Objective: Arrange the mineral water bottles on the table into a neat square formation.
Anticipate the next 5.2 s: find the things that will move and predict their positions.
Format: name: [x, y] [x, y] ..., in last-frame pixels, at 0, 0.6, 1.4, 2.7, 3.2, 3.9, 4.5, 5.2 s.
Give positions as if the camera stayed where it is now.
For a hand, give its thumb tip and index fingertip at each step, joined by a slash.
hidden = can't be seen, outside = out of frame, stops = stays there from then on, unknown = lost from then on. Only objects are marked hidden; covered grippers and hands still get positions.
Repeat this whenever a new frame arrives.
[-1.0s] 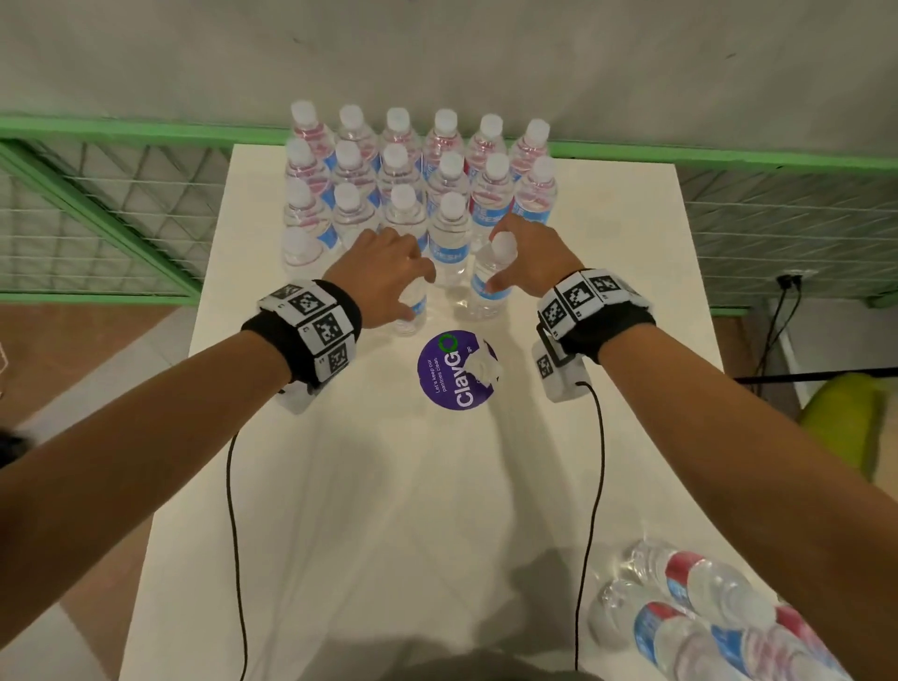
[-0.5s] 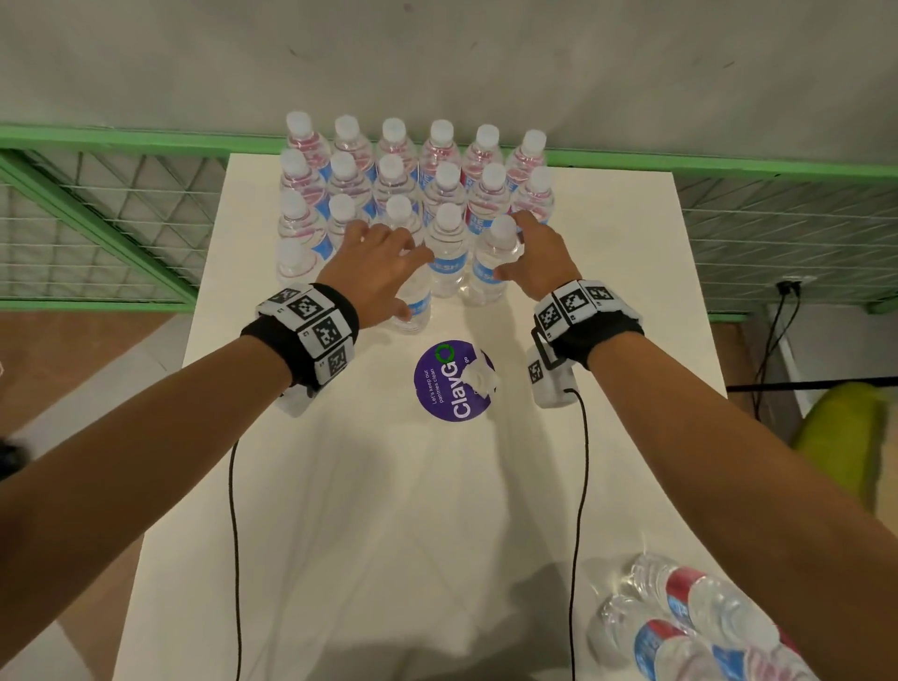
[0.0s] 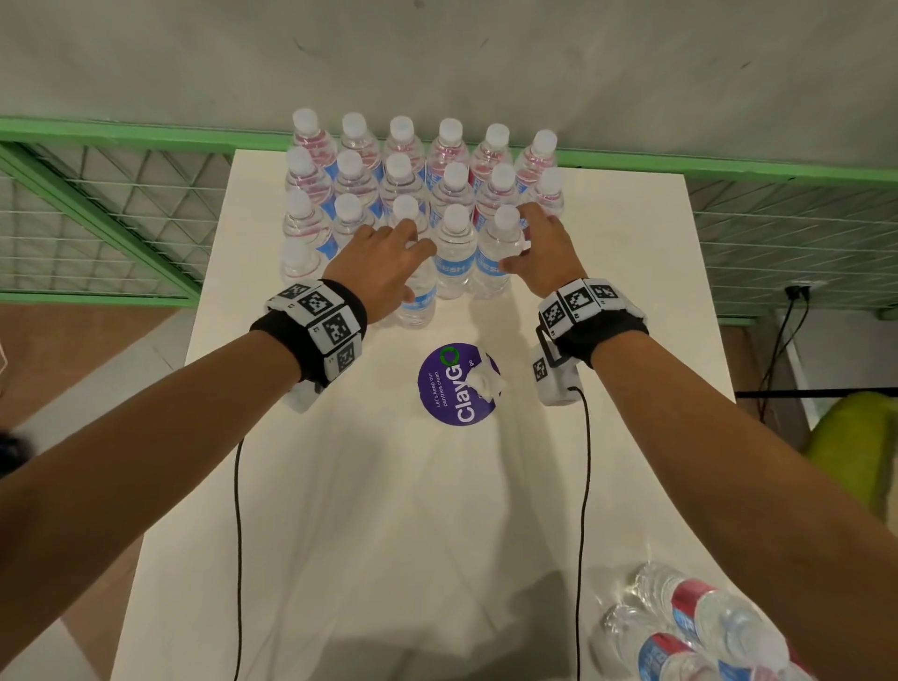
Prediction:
clear water bottle with white cap: [415, 292] [406, 274] stops
clear water bottle with white cap: [657, 652] [657, 652] [657, 652] [482, 334] [468, 300] [462, 299] [456, 300] [444, 275]
clear water bottle with white cap: [704, 612] [704, 612] [704, 612] [566, 375] [534, 307] [540, 277] [539, 255] [537, 245]
left hand: [408, 297]/[426, 247] [381, 300]/[395, 233] [450, 302]/[459, 257] [501, 362]/[507, 321] [485, 299]/[491, 259] [463, 302]/[481, 266] [455, 298]/[478, 264] [663, 479]/[681, 441]
right hand: [495, 268]/[509, 220] [501, 293]/[525, 263] [537, 334]/[536, 325] [579, 385]/[594, 354] [519, 310]/[550, 277] [550, 293]/[566, 261] [544, 272]/[560, 243] [721, 475]/[724, 430]

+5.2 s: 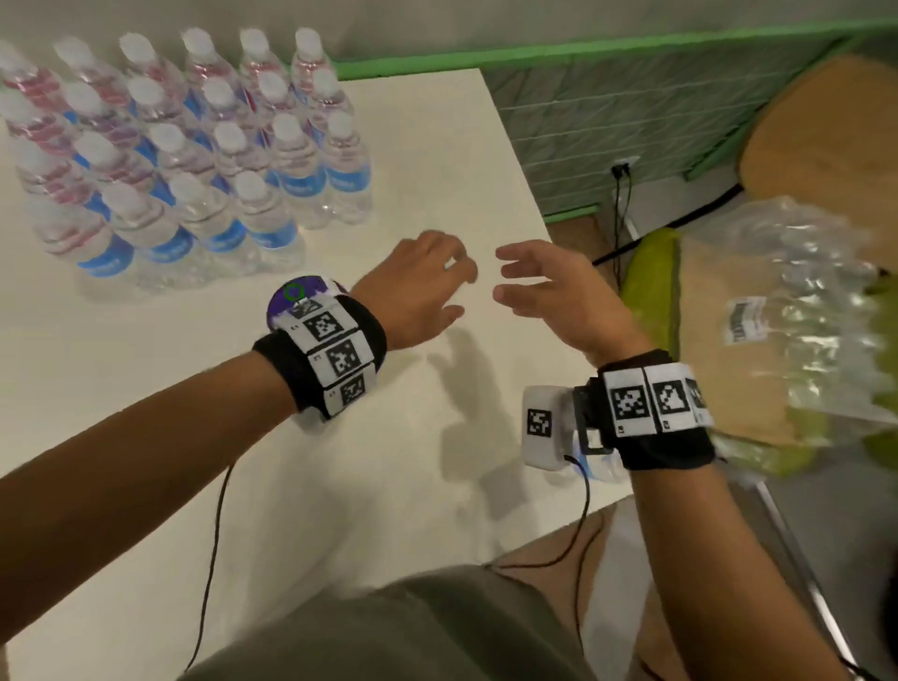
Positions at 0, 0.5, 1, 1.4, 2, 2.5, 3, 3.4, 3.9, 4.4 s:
clear water bottle with white cap: [589, 461] [609, 453] [464, 354] [354, 253] [344, 239] [334, 230] [325, 226] stops
clear water bottle with white cap: hidden [667, 444] [539, 369] [422, 255] [392, 233] [375, 212] [360, 206] stops
left hand: [474, 321]/[483, 286] [608, 493]/[643, 455] [478, 338]/[477, 315] [363, 225]/[357, 206] [349, 236]/[339, 191] [328, 217]/[315, 168] [313, 216]/[310, 168] [315, 218]/[312, 168] [308, 213]/[310, 162] [312, 217]/[313, 158]
right hand: [506, 298]/[507, 264] [644, 470]/[643, 421] [544, 350]/[547, 335] [410, 241]/[427, 226] [394, 247]/[406, 204] [382, 230]/[394, 194] [376, 221]/[373, 186] [373, 219]/[375, 191] stops

